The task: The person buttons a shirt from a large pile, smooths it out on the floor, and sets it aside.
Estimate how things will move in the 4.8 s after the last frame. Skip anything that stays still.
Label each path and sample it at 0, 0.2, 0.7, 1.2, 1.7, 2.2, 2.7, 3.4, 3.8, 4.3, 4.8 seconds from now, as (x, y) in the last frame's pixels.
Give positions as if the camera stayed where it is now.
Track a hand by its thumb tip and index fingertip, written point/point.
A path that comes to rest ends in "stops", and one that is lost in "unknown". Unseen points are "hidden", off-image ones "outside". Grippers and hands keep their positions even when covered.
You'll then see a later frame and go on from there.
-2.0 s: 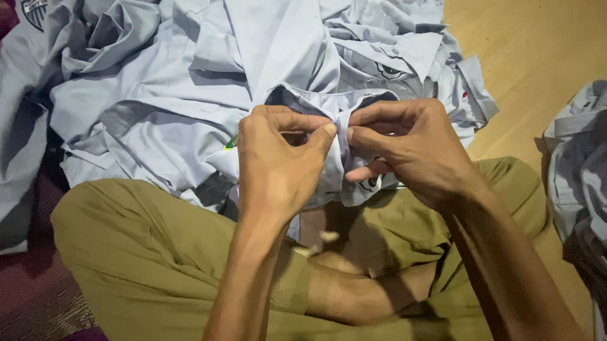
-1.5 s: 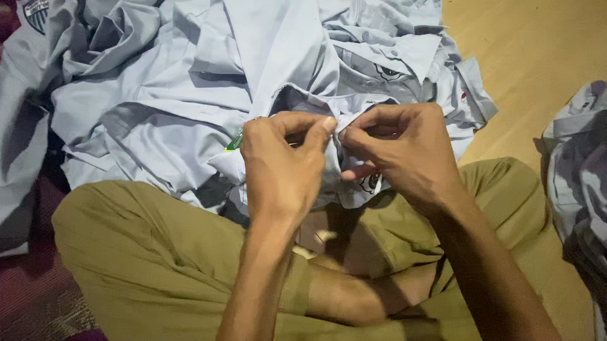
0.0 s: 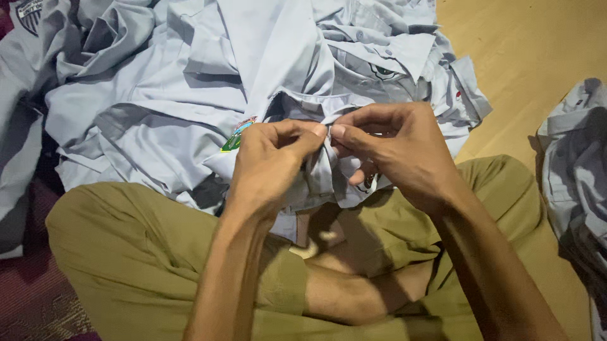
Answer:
light blue uniform shirt: (322, 156) (323, 156) (325, 158) (332, 162) (329, 160) (331, 156) (335, 151) (331, 152) (328, 150) (320, 140) (320, 131)
left hand: (322, 133)/(329, 134) (316, 132)/(327, 147) (323, 126)/(330, 132) (326, 131)/(333, 135) (329, 122)/(333, 135) (329, 117)/(331, 132) (328, 114)/(333, 119) (325, 123)/(331, 132) (325, 134)/(324, 133) (304, 92)/(310, 93) (334, 155)/(303, 130)
right hand: (330, 128)/(330, 136) (330, 130)/(330, 138) (332, 133)/(332, 136) (340, 135)/(342, 147) (336, 127)/(340, 143) (344, 119)/(340, 127) (346, 114)/(344, 122) (340, 110)/(362, 57) (358, 127)/(380, 94) (329, 130)/(334, 139) (340, 111)/(337, 120)

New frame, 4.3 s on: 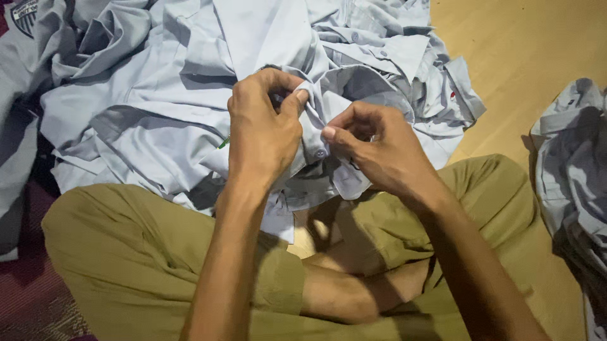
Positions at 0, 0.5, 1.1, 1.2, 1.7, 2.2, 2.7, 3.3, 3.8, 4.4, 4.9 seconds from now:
light blue uniform shirt: (315, 140) (315, 131) (312, 128) (316, 129) (342, 134) (339, 134) (331, 135) (321, 136) (314, 155) (320, 160) (321, 173)
left hand: (299, 92)/(305, 93) (330, 154)/(299, 130) (291, 141)/(290, 130) (285, 134)/(292, 136) (339, 130)/(334, 126) (325, 109)/(326, 111) (313, 120)/(318, 111) (288, 120)/(293, 123) (294, 140)/(284, 165) (299, 147)/(311, 138) (305, 152)/(317, 129)
right hand: (324, 130)/(329, 139) (335, 111)/(332, 121) (334, 122)/(345, 115) (339, 127)/(340, 124) (338, 115)/(335, 105) (350, 130)/(341, 95) (321, 157)/(332, 131) (339, 123)/(326, 108) (317, 133)/(300, 125) (320, 134)/(337, 138) (306, 141)/(315, 149)

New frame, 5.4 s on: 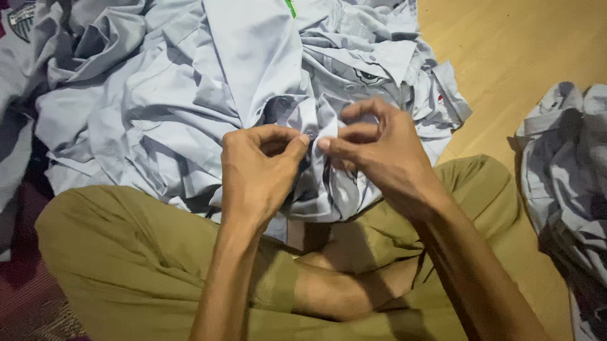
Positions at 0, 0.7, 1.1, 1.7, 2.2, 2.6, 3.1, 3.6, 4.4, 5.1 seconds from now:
left hand: (304, 138)/(310, 142) (309, 151)/(310, 167) (316, 138)/(319, 150) (305, 137)/(312, 142) (311, 134)/(316, 143) (310, 137)/(314, 147) (303, 137)/(309, 144) (302, 138)/(310, 146) (304, 142)/(310, 152) (313, 138)/(314, 140)
right hand: (319, 142)/(341, 122) (336, 124)/(331, 133) (326, 146)/(329, 122) (336, 132)/(346, 133) (336, 132)/(343, 131) (327, 133)/(335, 132) (329, 132)/(336, 131) (332, 133)/(332, 134) (315, 145)/(318, 151) (313, 138)/(315, 148)

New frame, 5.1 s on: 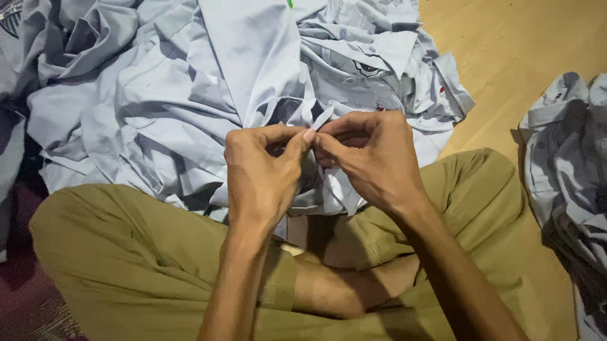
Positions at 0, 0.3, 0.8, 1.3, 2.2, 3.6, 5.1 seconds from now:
light blue uniform shirt: (312, 159) (316, 160) (315, 166) (315, 163) (309, 162) (301, 138) (301, 143)
left hand: (311, 132)/(313, 134) (303, 129)/(310, 134) (302, 131)/(311, 138) (306, 137)/(310, 141) (309, 134)/(305, 130) (305, 160)/(282, 124) (267, 137)/(263, 140)
right hand: (311, 133)/(314, 143) (310, 139)/(314, 136) (318, 141)/(313, 145) (315, 142)/(314, 141) (318, 127)/(315, 128) (318, 130)/(316, 132) (325, 125)/(325, 128)

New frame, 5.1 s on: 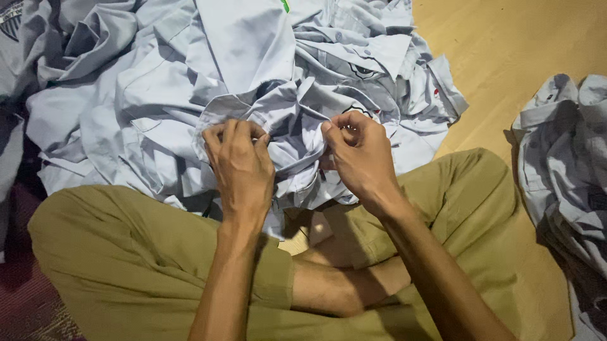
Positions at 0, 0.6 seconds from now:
left hand: (265, 138)/(261, 140) (275, 190)/(253, 125)
right hand: (322, 126)/(322, 129) (275, 186)/(295, 137)

